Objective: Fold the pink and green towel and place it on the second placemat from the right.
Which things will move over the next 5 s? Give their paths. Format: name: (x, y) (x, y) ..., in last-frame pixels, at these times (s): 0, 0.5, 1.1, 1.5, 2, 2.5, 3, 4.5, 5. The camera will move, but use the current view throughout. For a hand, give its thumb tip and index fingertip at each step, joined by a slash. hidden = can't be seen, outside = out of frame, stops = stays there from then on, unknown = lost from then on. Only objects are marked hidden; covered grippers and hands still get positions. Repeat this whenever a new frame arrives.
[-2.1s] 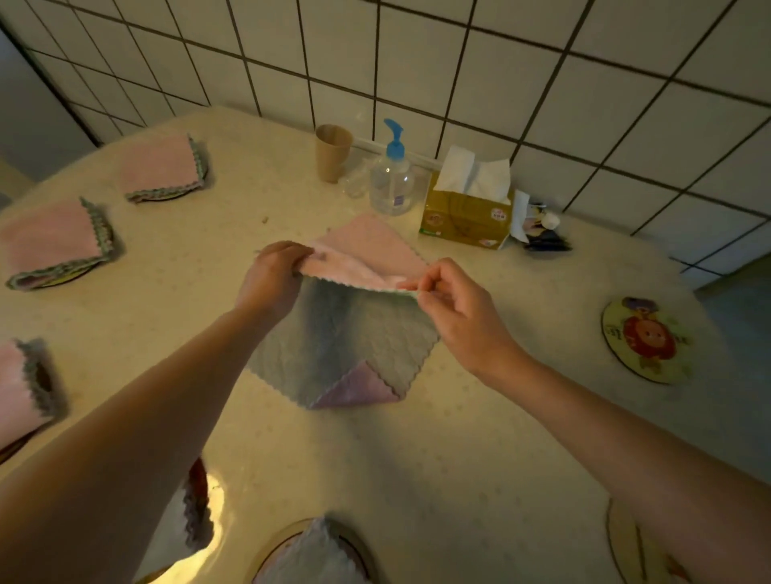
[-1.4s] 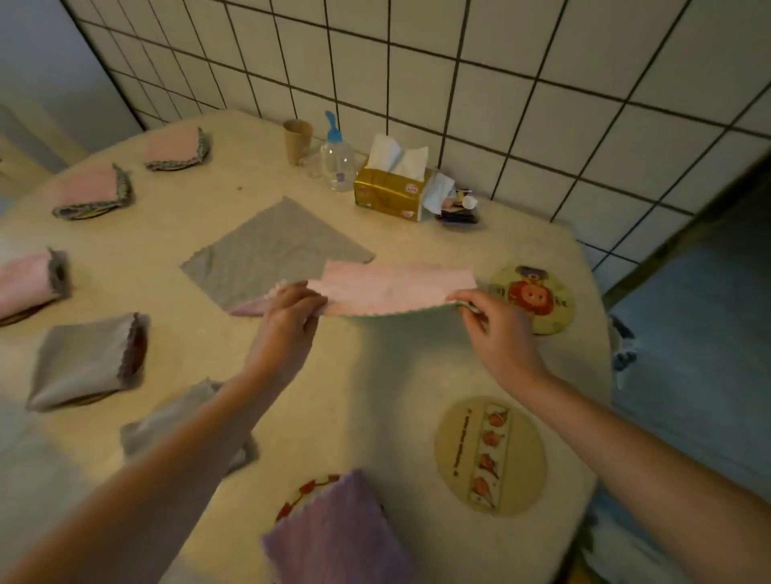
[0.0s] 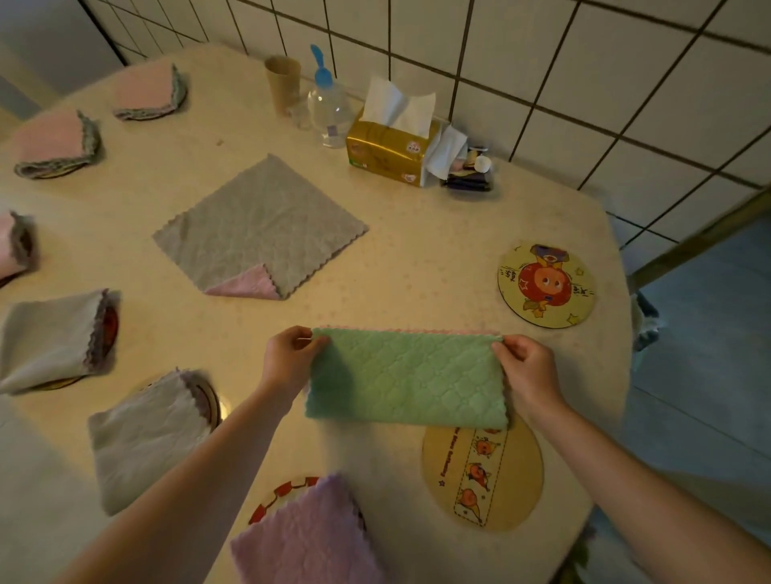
pink and green towel: (406, 377) (407, 374) (415, 370) (406, 368) (407, 366) (402, 400) (398, 430) (366, 390) (370, 392)
left hand: (325, 335)/(321, 342) (325, 327)/(321, 331) (352, 379)/(357, 352) (370, 450)/(376, 405) (334, 443)/(339, 415) (427, 492)/(437, 447) (384, 498)/(397, 459) (308, 399)/(286, 383) (318, 372)/(312, 364)
right hand: (494, 343)/(490, 345) (492, 334)/(493, 339) (492, 352)/(487, 337) (515, 463)/(457, 414) (512, 446)/(461, 409) (449, 492)/(427, 482) (481, 449)/(422, 433) (405, 367)/(414, 370) (392, 392)/(421, 393)

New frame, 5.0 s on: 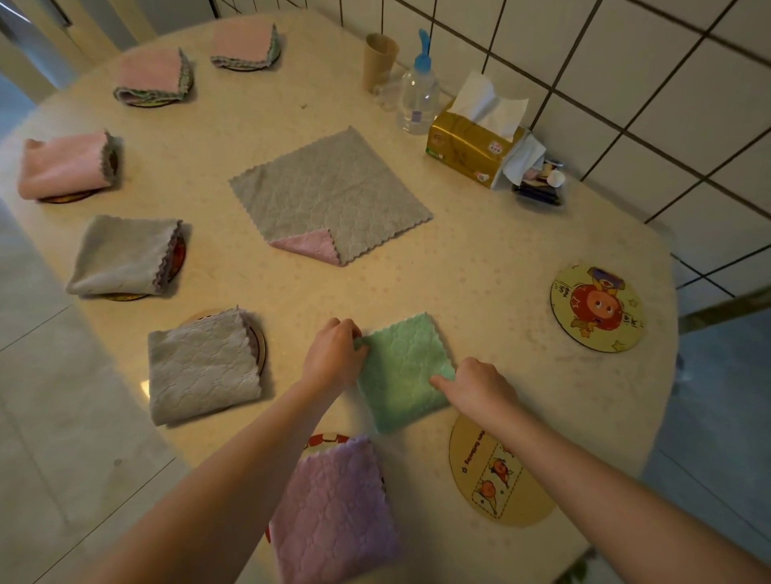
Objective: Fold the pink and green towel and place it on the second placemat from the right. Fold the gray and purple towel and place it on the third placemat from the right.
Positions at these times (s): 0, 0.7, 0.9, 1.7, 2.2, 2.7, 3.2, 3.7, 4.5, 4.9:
pink and green towel: (405, 372) (461, 392) (496, 435) (502, 454) (509, 480) stops
gray and purple towel: (331, 196) (331, 196) (331, 196) (331, 196) (331, 196) (327, 193) (326, 194) (345, 210) (396, 339) (399, 324)
left hand: (364, 341)/(359, 332) (412, 395)/(405, 388) (451, 454)/(445, 437) (457, 482)/(454, 469) (337, 351)/(343, 331) (261, 249)/(281, 229) (274, 255)/(287, 240) (281, 233)/(292, 226) (303, 389)/(325, 379) (316, 327)/(313, 328)
right hand: (432, 374)/(458, 382) (507, 378)/(521, 369) (541, 412)/(554, 409) (557, 439)/(569, 419) (448, 351)/(441, 334) (333, 255)/(337, 244) (292, 254)/(303, 251) (366, 257)/(364, 257) (473, 429)/(466, 423) (491, 358)/(492, 356)

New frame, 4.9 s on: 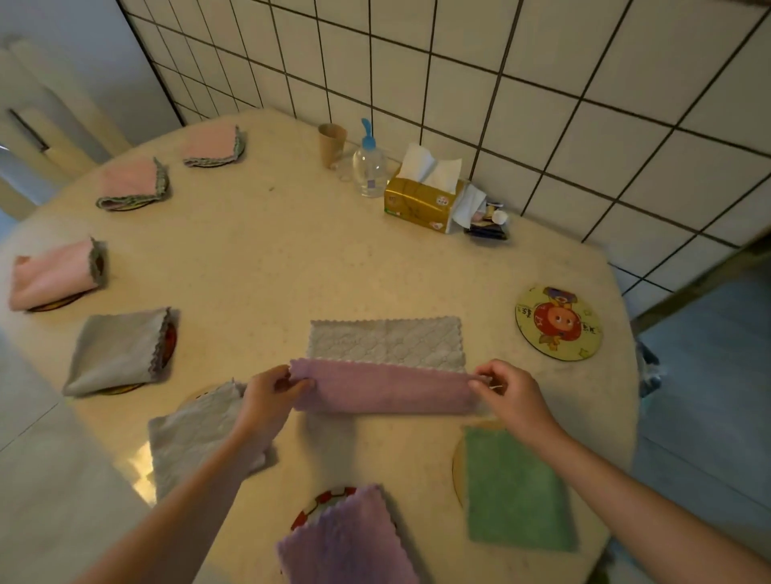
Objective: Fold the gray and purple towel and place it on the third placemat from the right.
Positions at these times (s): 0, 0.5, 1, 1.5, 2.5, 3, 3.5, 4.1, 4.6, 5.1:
gray and purple towel: (385, 367) (386, 354) (386, 351) (385, 346) (384, 350) (365, 388) (360, 407) (340, 381) stops
left hand: (310, 384)/(307, 386) (317, 336)/(313, 350) (319, 329)/(314, 340) (363, 370)/(366, 348) (345, 401)/(351, 382) (386, 447)/(394, 413) (354, 445)/(357, 427) (309, 401)/(313, 412) (307, 400)/(309, 413) (329, 409)/(291, 385)
right hand: (472, 383)/(472, 381) (454, 320)/(456, 322) (451, 315)/(457, 321) (442, 355)/(429, 342) (461, 389)/(432, 383) (422, 436)/(404, 428) (426, 433)/(389, 418) (376, 365)/(390, 375) (372, 359)/(383, 363) (367, 383)/(390, 363)

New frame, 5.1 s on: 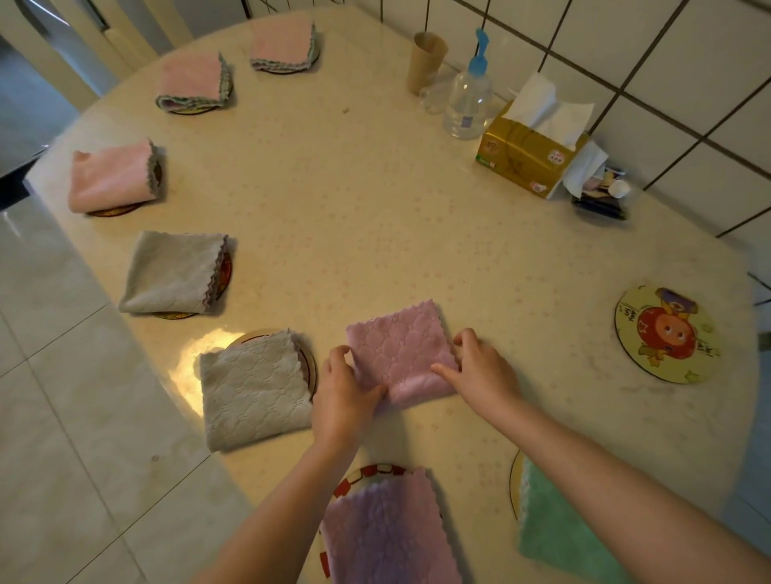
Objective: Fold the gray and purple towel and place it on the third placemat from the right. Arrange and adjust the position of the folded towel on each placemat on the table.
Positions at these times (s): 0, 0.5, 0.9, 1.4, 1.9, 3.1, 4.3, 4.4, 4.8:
pink and green towel: (563, 532) (563, 532) (563, 532) (563, 532) (563, 532) (575, 509) (596, 508) (589, 507) (589, 497)
gray and purple towel: (401, 354) (409, 359) (411, 361) (593, 360) (682, 331) (673, 331) stops
left hand: (387, 383)/(348, 348) (376, 335)/(370, 312) (391, 336)/(382, 339) (562, 364)/(557, 370) (652, 337)/(648, 341) (549, 477)/(529, 466) (620, 509)/(590, 456) (611, 506)/(589, 454) (607, 475)/(576, 428)
right hand: (432, 363)/(459, 345) (444, 381)/(446, 394) (436, 366)/(440, 371) (643, 332)/(637, 334) (724, 302)/(722, 304) (723, 317)/(710, 334) (701, 341)/(685, 335) (702, 342)/(687, 333) (711, 341)/(698, 337)

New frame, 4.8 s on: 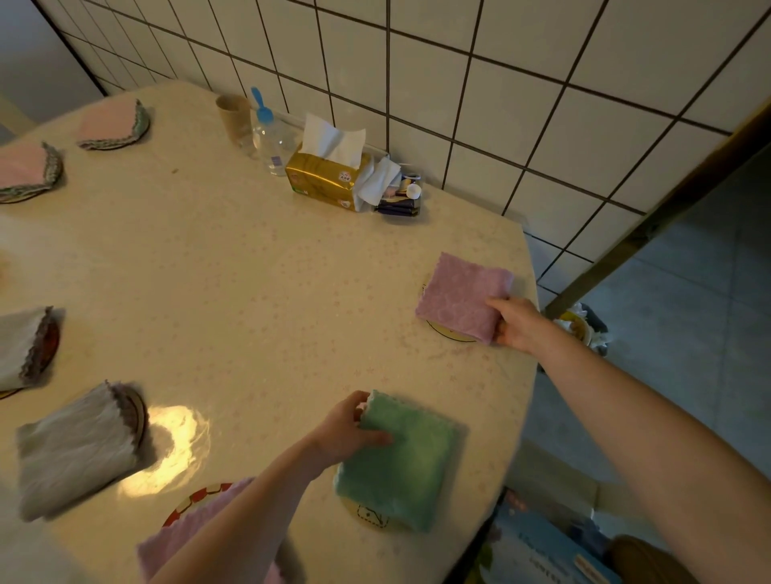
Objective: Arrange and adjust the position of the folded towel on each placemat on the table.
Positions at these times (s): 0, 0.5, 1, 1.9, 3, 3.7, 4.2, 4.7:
pink and green towel: (398, 460) (410, 443) stops
folded purple towel: (190, 532) (190, 532) (190, 532) outside (204, 558) (223, 548) stops
folded gray quilted towel: (77, 449) (77, 449) (77, 449) (73, 446) (99, 437) (90, 441) stops
folded gray towel: (23, 348) (23, 348) (23, 348) (23, 348) (23, 348) (23, 348) (23, 348) (32, 361)
left hand: (398, 435)/(383, 401) (353, 416)/(346, 400) (208, 453)/(213, 438) (49, 466)/(16, 494) (63, 423)/(75, 406) outside/(3, 408) outside outside
right hand: (482, 299)/(482, 298) (502, 330)/(505, 337) (322, 472)/(317, 469) (204, 546)/(216, 545) (226, 580)/(233, 557) (216, 507)/(218, 510) (31, 385)/(31, 385) (10, 336)/(1, 345)

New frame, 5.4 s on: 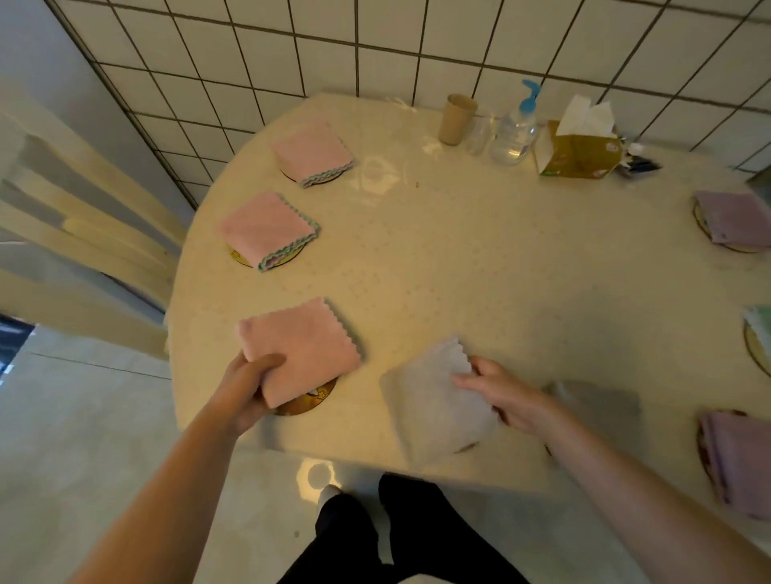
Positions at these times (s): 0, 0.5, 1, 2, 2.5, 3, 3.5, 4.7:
folded gray towel: (436, 401) (442, 398) (446, 401) (457, 419) (457, 419) hidden hidden hidden
folded pink towel: (300, 350) (295, 364) (294, 365) (301, 387) (301, 387) (301, 387) (301, 387) hidden
folded pink towel with green edging: (267, 229) (267, 229) (267, 229) (270, 230) (275, 235) (273, 233) (280, 218) (277, 238)
folded pink towel with green edging: (312, 154) (312, 154) (312, 154) (312, 154) (310, 153) (314, 159) (303, 136) (315, 159)
left hand: (286, 357)/(282, 342) (271, 364)/(271, 344) (256, 348)/(249, 335) (244, 244)/(244, 252) (259, 229)/(248, 243) (261, 226)/(251, 220) (258, 205)/(265, 206) (244, 226)/(235, 216)
right hand: (447, 377)/(446, 371) (455, 394)/(462, 378) (464, 408)/(485, 382) (375, 210)/(374, 202) (336, 136)/(349, 143) (320, 142)/(350, 139) (311, 133)/(312, 135) (339, 161)/(341, 144)

